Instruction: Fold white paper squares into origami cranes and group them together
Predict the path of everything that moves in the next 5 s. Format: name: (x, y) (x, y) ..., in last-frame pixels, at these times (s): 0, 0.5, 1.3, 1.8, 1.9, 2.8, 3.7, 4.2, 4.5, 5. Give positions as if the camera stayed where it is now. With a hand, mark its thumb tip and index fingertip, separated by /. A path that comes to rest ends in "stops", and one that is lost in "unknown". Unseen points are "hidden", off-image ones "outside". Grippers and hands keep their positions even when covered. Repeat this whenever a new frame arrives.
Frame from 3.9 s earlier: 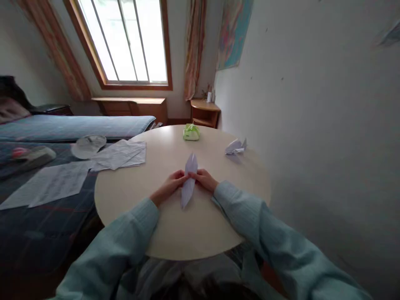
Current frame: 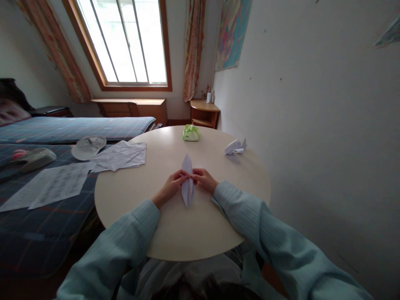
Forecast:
left hand: (189, 176)/(188, 178) (188, 175)/(186, 173) (188, 176)/(186, 173) (187, 175)/(186, 173) (187, 175)/(186, 172) (186, 174)/(183, 171) (188, 175)/(188, 171) stops
right hand: (189, 177)/(193, 180) (189, 176)/(191, 179) (188, 176)/(191, 179) (188, 177)/(190, 181) (188, 177)/(189, 181) (189, 173)/(191, 170) (189, 172)/(191, 171) (189, 173)/(189, 170) stops

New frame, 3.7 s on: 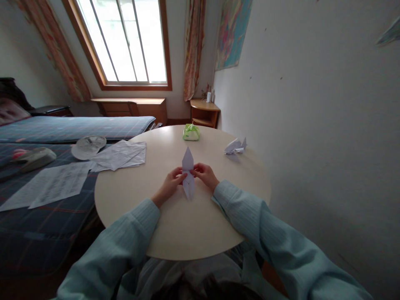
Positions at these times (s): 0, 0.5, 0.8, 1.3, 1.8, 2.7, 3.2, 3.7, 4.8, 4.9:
partly folded white paper crane: (188, 172) (186, 173) (186, 173) (186, 173) (187, 172) (186, 172) (185, 172) (185, 165) (186, 160) (186, 160)
right hand: (189, 172)/(191, 170) (189, 173)/(189, 170) (189, 173)/(189, 171) (190, 173)/(189, 173) (191, 172)/(189, 173) (190, 170)/(187, 167) (189, 170)/(191, 171) (189, 172)/(191, 169) (192, 167)/(196, 161) (191, 167)/(195, 161)

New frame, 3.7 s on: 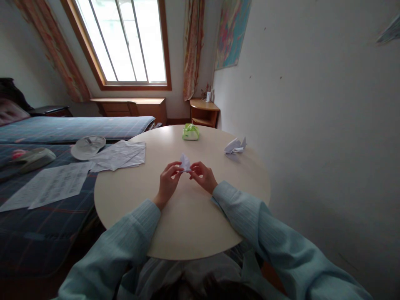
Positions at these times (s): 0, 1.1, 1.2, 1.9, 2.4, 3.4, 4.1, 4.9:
left hand: (183, 171)/(185, 171) (185, 172)/(183, 174) (187, 174)/(183, 176) (185, 174)/(184, 178) (187, 173)/(186, 175) (186, 173)/(185, 174) (187, 174)/(185, 178) (188, 180)/(184, 184)
right hand: (188, 172)/(191, 169) (192, 168)/(196, 162) (191, 167)/(195, 162) (188, 172)/(189, 167) (188, 171)/(189, 173) (188, 170)/(189, 170) (189, 171)/(192, 172) (187, 176)/(193, 177)

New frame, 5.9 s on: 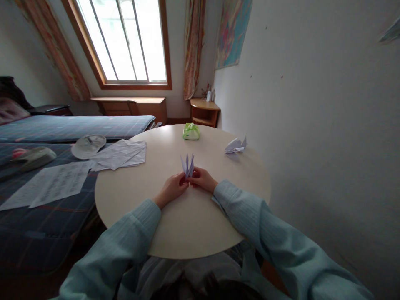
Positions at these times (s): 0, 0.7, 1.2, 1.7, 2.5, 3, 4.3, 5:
left hand: (186, 183)/(188, 182) (190, 181)/(187, 183) (185, 178)/(189, 180) (187, 176)/(186, 176) (187, 174)/(186, 175) (187, 173)/(186, 175) (187, 174)/(187, 169) (186, 172)/(185, 174)

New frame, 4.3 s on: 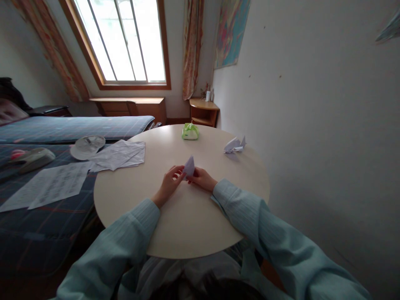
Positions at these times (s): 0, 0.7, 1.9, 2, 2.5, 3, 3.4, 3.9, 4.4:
partly folded white paper crane: (189, 167) (186, 171) (183, 177) (184, 176) (182, 179) stops
left hand: (186, 174)/(186, 169) (185, 171)/(184, 174) (190, 179)/(194, 174) (190, 178)/(195, 175) (186, 173)/(192, 174) stops
right hand: (185, 179)/(186, 174) (184, 181)/(185, 178) (185, 186)/(185, 187) stops

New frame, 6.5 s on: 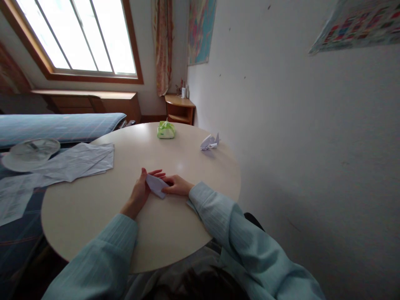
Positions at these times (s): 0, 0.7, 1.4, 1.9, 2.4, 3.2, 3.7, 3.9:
partly folded white paper crane: (157, 186) (159, 163) (157, 165) (156, 164) (157, 163) (158, 169) stops
left hand: (145, 167)/(161, 171) (161, 174)/(162, 175) (156, 174)/(152, 171) (155, 172)/(153, 174) (154, 171)/(154, 172) (156, 177)/(153, 174) (152, 170)/(154, 172) (152, 170)/(152, 170)
right hand: (162, 192)/(157, 189) (161, 172)/(164, 168) (161, 173)/(165, 173) (162, 169)/(162, 174) (163, 169)/(162, 173) (162, 169)/(164, 167) stops

